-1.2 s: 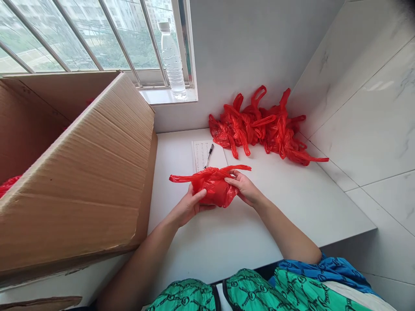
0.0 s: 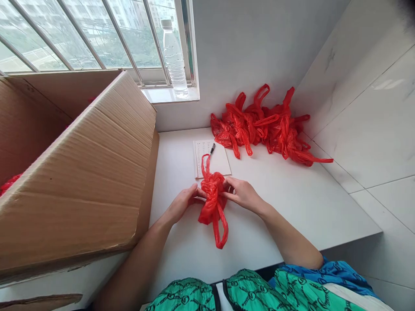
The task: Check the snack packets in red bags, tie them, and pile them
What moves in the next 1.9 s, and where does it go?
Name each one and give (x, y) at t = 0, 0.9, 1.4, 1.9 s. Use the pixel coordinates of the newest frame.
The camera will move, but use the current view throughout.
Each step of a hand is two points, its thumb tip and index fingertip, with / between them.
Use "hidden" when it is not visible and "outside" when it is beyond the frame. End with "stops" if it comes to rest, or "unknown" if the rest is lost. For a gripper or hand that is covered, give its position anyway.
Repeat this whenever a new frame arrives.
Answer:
left hand: (201, 190)/(207, 198) (212, 196)/(210, 175) (214, 203)/(212, 182) (214, 203)/(212, 182)
right hand: (222, 194)/(225, 193) (213, 191)/(215, 170) (207, 201)/(209, 178) (206, 201)/(208, 179)

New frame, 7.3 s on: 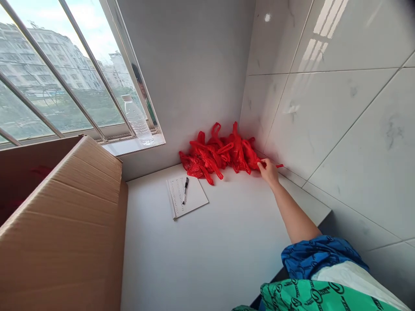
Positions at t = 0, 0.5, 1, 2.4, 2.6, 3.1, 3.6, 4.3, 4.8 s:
knotted red plastic bag: (255, 161) (208, 205) (204, 215) (195, 223) (196, 223) (201, 227) (199, 238) (197, 222) (198, 230)
right hand: (257, 161)/(259, 163) (218, 188)/(215, 190) (213, 211)/(222, 213) (209, 205)/(207, 210) (209, 206)/(207, 210) (213, 207)/(214, 200) (205, 226)/(201, 226) (207, 214)/(204, 201) (201, 234)/(197, 213)

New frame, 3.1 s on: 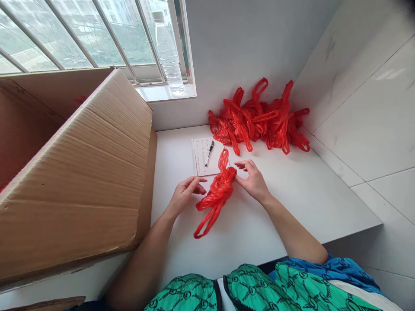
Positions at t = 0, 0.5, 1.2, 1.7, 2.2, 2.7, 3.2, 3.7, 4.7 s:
knotted red plastic bag: (219, 190) (216, 200) (217, 185) (216, 192) (216, 192) (216, 193) (216, 193) (216, 193) (218, 196)
left hand: (198, 179)/(206, 184) (214, 193)/(213, 194) (211, 189)/(213, 177) (214, 202)/(221, 183) (215, 203)/(219, 183) unknown
right hand: (234, 175)/(235, 168) (222, 190)/(218, 189) (227, 180)/(225, 167) (216, 195)/(215, 176) stops

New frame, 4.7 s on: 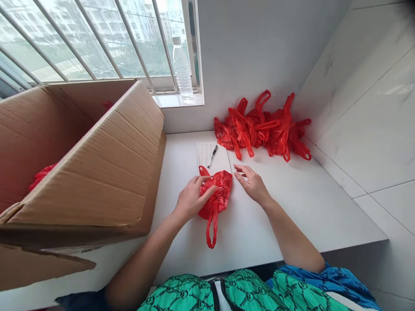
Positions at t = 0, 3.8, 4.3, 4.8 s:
untied red plastic bag: (224, 135) (231, 135) (200, 181) (187, 172)
left hand: (213, 189)/(211, 181) outside unknown
right hand: (234, 174)/(231, 167) (238, 134)/(239, 132) (218, 180)/(216, 179) (226, 174)/(221, 171)

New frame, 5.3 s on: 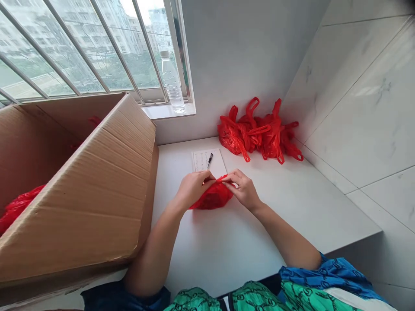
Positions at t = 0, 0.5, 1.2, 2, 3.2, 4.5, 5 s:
untied red plastic bag: (213, 195) (214, 185) (224, 178) (224, 192) (224, 195) (224, 198) (226, 199)
dark red snack packet with gold print: hidden hidden hidden hidden (223, 191) (213, 196) (216, 194)
left hand: (213, 181)/(214, 186) (204, 178)/(206, 174) (201, 177)/(201, 170) (220, 203)/(220, 186) (212, 204)/(210, 188) (206, 193)/(208, 202) (204, 193)/(210, 199)
right hand: (225, 183)/(221, 182) (240, 179)/(240, 178) (252, 168)/(251, 167) (265, 163)/(256, 170) (237, 185)/(234, 177) (221, 192)/(219, 193) (221, 193)/(220, 192)

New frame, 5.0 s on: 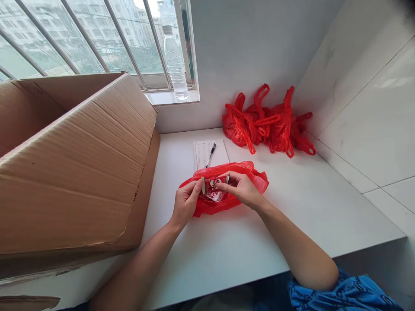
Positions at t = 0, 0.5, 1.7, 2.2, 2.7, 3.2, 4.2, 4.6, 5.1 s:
untied red plastic bag: (225, 189) (225, 190) (228, 192) (226, 190) (229, 184) (220, 181) (226, 185) (228, 186) (228, 181)
dark red snack packet with gold print: (215, 184) (228, 172) (211, 179) hidden hidden hidden hidden hidden hidden
pink floral snack packet: hidden hidden hidden (230, 182) (235, 172) (206, 187) (221, 190) (221, 190) hidden
left hand: (202, 182)/(208, 189) (213, 200)/(214, 182) (207, 186)/(207, 185) (201, 193)/(212, 190) (205, 190)/(210, 181) (194, 183)/(205, 178) (206, 189)/(209, 184) (211, 194)/(214, 187) (219, 201)/(213, 200)
right hand: (220, 182)/(219, 181) (232, 174)/(229, 170) (222, 178)/(218, 181) (239, 175)/(233, 177) (241, 177)/(236, 178) (220, 189)/(210, 183) (239, 173)/(231, 173) (242, 182)/(234, 177) (213, 189)/(223, 185)

